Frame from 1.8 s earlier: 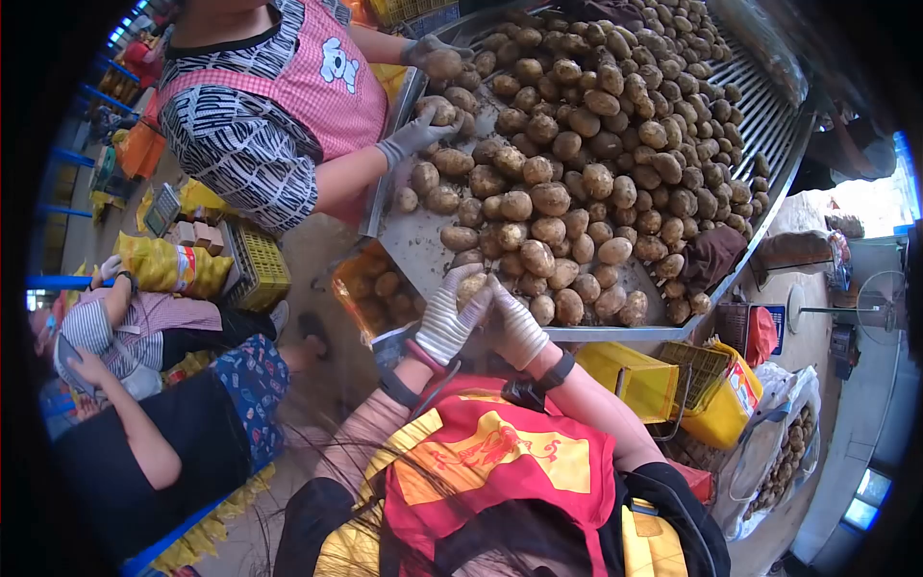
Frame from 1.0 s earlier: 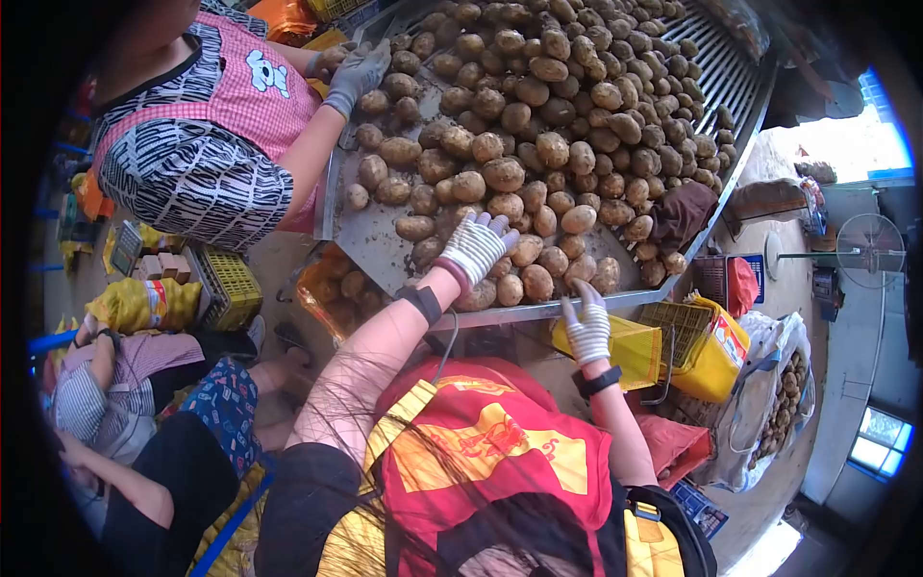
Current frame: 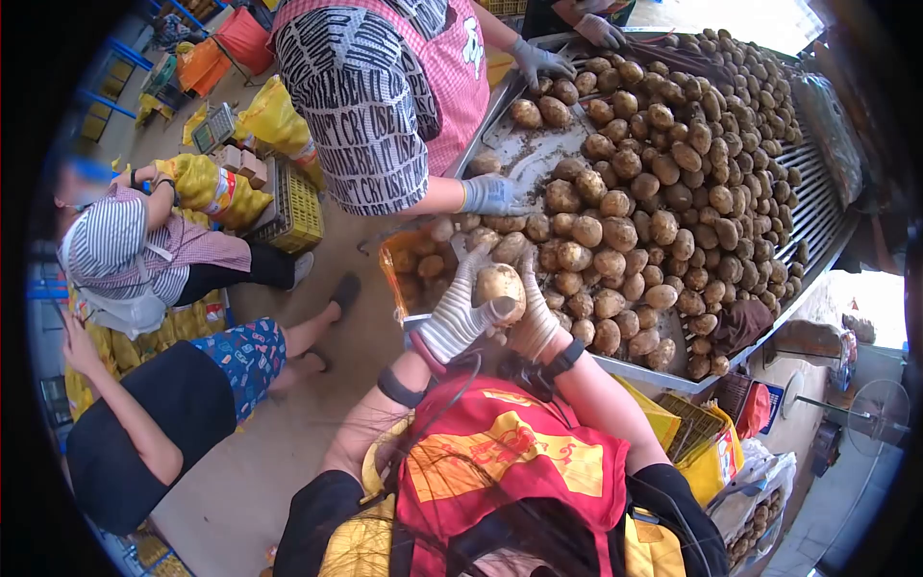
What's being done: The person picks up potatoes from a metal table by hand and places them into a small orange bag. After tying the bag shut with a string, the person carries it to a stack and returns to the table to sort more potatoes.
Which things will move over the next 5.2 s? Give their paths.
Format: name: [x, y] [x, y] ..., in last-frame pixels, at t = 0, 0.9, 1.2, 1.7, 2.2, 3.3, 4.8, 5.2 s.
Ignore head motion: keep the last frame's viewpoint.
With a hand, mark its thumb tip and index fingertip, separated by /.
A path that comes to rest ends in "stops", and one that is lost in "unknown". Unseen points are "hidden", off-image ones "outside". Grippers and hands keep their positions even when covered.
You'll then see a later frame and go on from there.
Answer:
dark printed paper sheet: [414, 329] [414, 329] [414, 329] [414, 329] [414, 329] [450, 330] [407, 341] [397, 349]
large pale potato: [499, 290] [511, 301] [596, 363] hidden hidden hidden hidden hidden
bunch of potatoes: [584, 238] [584, 238] [584, 238] [584, 238] [584, 238] [535, 258] [512, 235] [497, 234]
left hand: [493, 279]/[491, 254] [515, 279]/[518, 269] [538, 309]/[534, 289] [484, 294]/[494, 269] [513, 327]/[515, 287] [452, 327]/[443, 309] [380, 328]/[377, 330] [373, 347]/[368, 347]
right hand: [535, 253]/[474, 281] [538, 272]/[494, 293] [623, 352]/[596, 345] [642, 389]/[658, 380] [591, 343]/[633, 332] [553, 256]/[578, 227] [496, 285]/[518, 258] [480, 181]/[486, 161]

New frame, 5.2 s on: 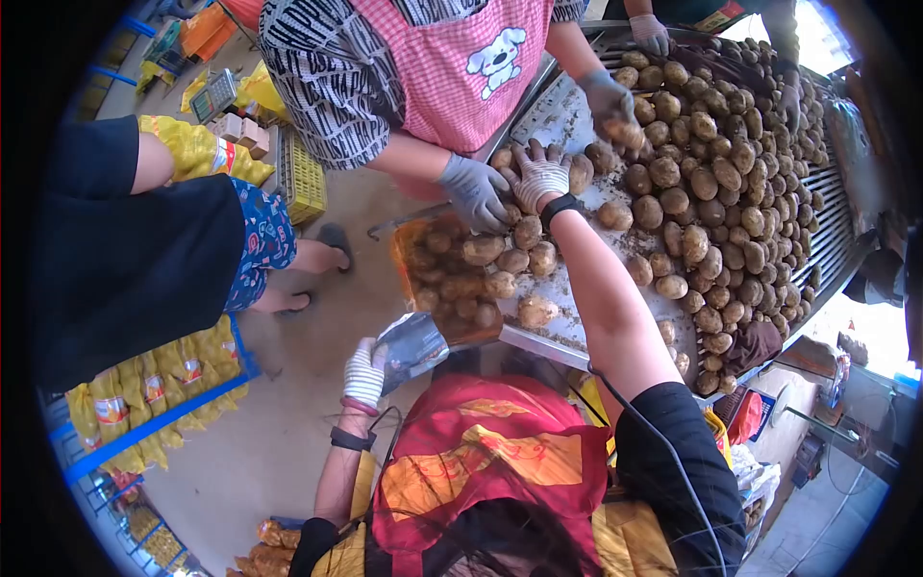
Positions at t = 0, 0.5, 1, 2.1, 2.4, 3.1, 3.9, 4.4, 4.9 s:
dark printed paper sheet: [410, 349] [405, 346] [404, 348] [366, 319] [385, 292] [555, 295] [437, 276] [450, 278] [444, 288]
bunch of potatoes: [525, 231] [532, 274] [479, 263] [444, 276] hidden hidden hidden hidden hidden
left hand: [383, 346]/[378, 346] [375, 342]/[372, 341] [373, 347]/[370, 347] [331, 323]/[334, 322] [347, 285]/[356, 282] [490, 299]/[484, 263] [420, 299]/[414, 271] [474, 301]/[447, 270] [469, 303]/[460, 282]
right hand: [510, 172]/[519, 149] [541, 247]/[553, 213] [487, 283]/[500, 250] [475, 232]/[501, 213] [479, 319]/[499, 273] [597, 324]/[597, 316] [469, 279]/[477, 283] [473, 365]/[485, 342] [486, 405]/[492, 389]

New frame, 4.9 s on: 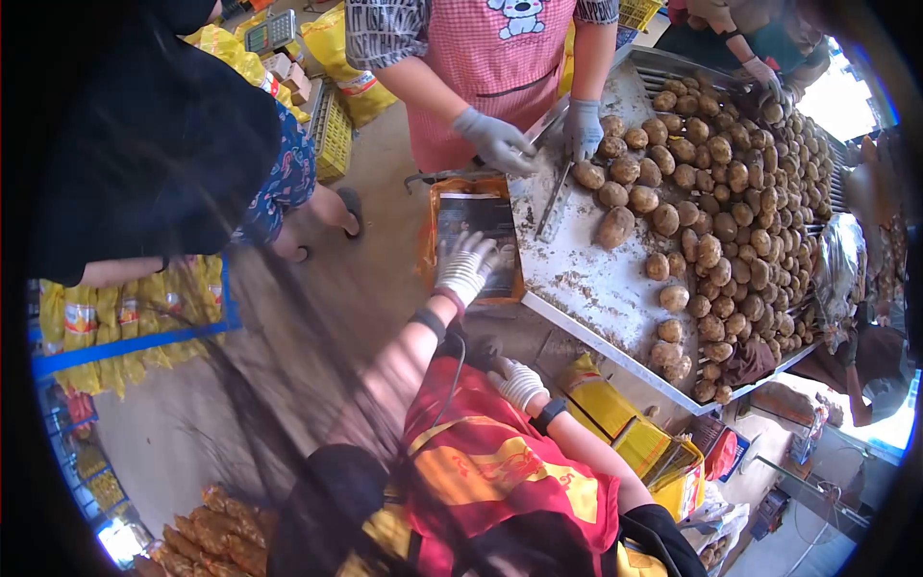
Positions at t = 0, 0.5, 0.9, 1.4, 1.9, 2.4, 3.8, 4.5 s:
orange mesh bag: [472, 239] [472, 243] [473, 244] [473, 247] [461, 236] [468, 245] [375, 262] [320, 367]
dark printed paper sheet: [477, 239] [476, 245] [479, 249] [480, 243] [475, 233] [487, 237] [376, 256] [335, 347]
left hand: [495, 263]/[489, 242] [458, 278]/[432, 281] [451, 257]/[431, 267] [443, 256]/[433, 260] [426, 267]/[419, 272] [423, 262]/[418, 267] [344, 297]/[356, 306] [313, 396]/[326, 401]
right hand: [491, 374]/[498, 360] [415, 335]/[426, 312] [409, 301]/[413, 301] [419, 303]/[425, 323] [458, 271]/[472, 278] [516, 269]/[514, 284] [434, 280]/[441, 284] [390, 377]/[403, 384]

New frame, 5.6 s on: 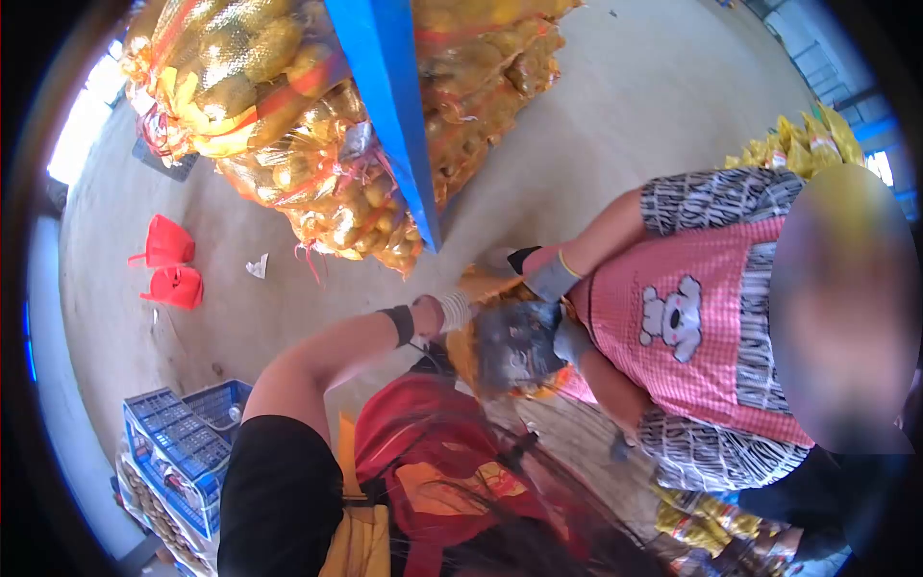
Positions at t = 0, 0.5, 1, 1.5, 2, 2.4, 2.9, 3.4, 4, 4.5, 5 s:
orange mesh bag: [505, 339] [499, 322] [478, 315] [456, 304] [459, 303] [453, 297] [461, 294] [450, 295] [450, 283] [452, 284] [461, 285]
dark printed paper sheet: [513, 346] [498, 318] [469, 308] [453, 299] [456, 300] [455, 301] [462, 288] [450, 289] [450, 280] [455, 280] [459, 279]
left hand: [480, 306]/[464, 305] [466, 292]/[455, 290] [423, 310]/[417, 320] [400, 312]/[396, 321] [399, 311]/[396, 319] [425, 321]/[411, 317] [420, 334]/[423, 339] [409, 336]/[409, 342] [416, 260]/[399, 245] [424, 283]/[426, 266] [454, 239]/[448, 246]
right hand: [485, 398]/[479, 388] [470, 366]/[473, 377] [468, 338]/[469, 305] [456, 339]/[436, 305] [461, 346]/[442, 318] [480, 333]/[475, 312] [513, 289]/[519, 272] [499, 291]/[500, 280] [491, 284]/[496, 278] [492, 284]/[497, 276] [496, 286]/[504, 280]

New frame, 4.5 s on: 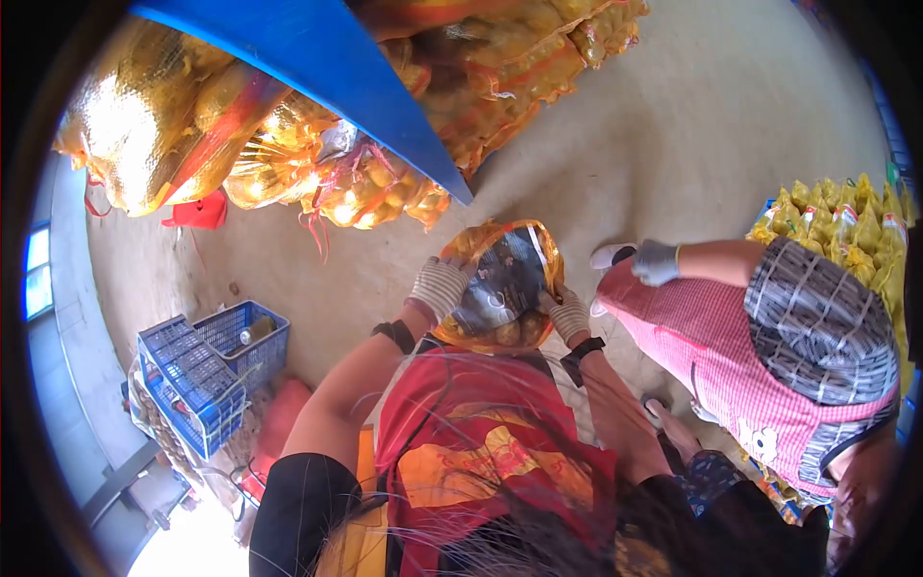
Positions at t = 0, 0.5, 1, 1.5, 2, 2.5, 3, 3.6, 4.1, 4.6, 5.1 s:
orange mesh bag: [495, 286] [506, 288] [506, 283] [503, 275] [500, 277] [488, 301] [462, 291] [468, 282] stops
dark printed paper sheet: [499, 281] [504, 284] [509, 279] [501, 276] [490, 293] [482, 327] [462, 307] [468, 277] [468, 278] [474, 271] [471, 281]
left hand: [462, 280]/[468, 259] [510, 235]/[499, 239] [501, 288]/[496, 261] [494, 273]/[488, 252] [466, 266]/[465, 276] [437, 331]/[444, 338] [452, 315]/[437, 301] [476, 295]/[467, 286] [490, 309]/[471, 302] [505, 273]/[483, 289] [496, 286]/[479, 291]
right hand: [541, 295]/[549, 283] [546, 298]/[556, 289] [533, 337]/[536, 333] [514, 326]/[509, 325] [518, 327]/[508, 337] [526, 313]/[522, 312] [485, 316]/[501, 318] [511, 301]/[518, 302] [497, 303]/[509, 296] [505, 294]/[514, 284] [501, 299]/[509, 290]

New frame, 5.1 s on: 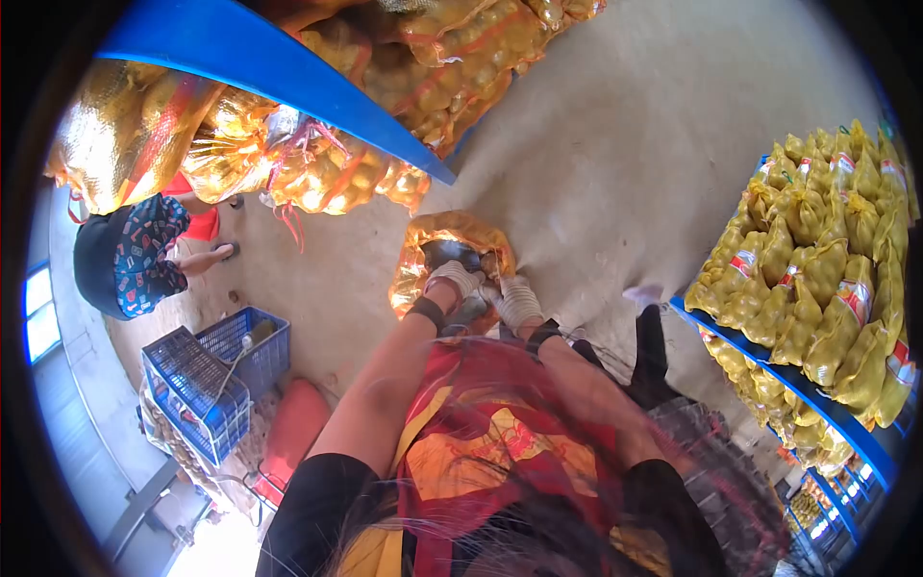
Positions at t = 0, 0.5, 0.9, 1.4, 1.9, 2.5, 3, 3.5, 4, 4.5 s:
dark printed paper sheet: [456, 270] [455, 273] [454, 278] [460, 271] [456, 276] [455, 282] [455, 279] [446, 287] [444, 282] [445, 277]
left hand: [483, 276]/[465, 281] [477, 279]/[461, 280] [468, 283]/[459, 283] [486, 301]/[470, 271] [470, 317]/[459, 270] [468, 311]/[450, 266] [470, 318]/[459, 280] [416, 325]/[419, 319] [408, 330]/[411, 321] [399, 334]/[399, 327]
right hand: [488, 290]/[497, 280] [488, 282]/[500, 282] [489, 282]/[501, 282] [497, 303]/[501, 304] [491, 318]/[495, 331] [482, 338]/[484, 347] [476, 335]/[484, 343] [448, 326]/[466, 312] [439, 315]/[451, 306] [432, 325]/[451, 294]

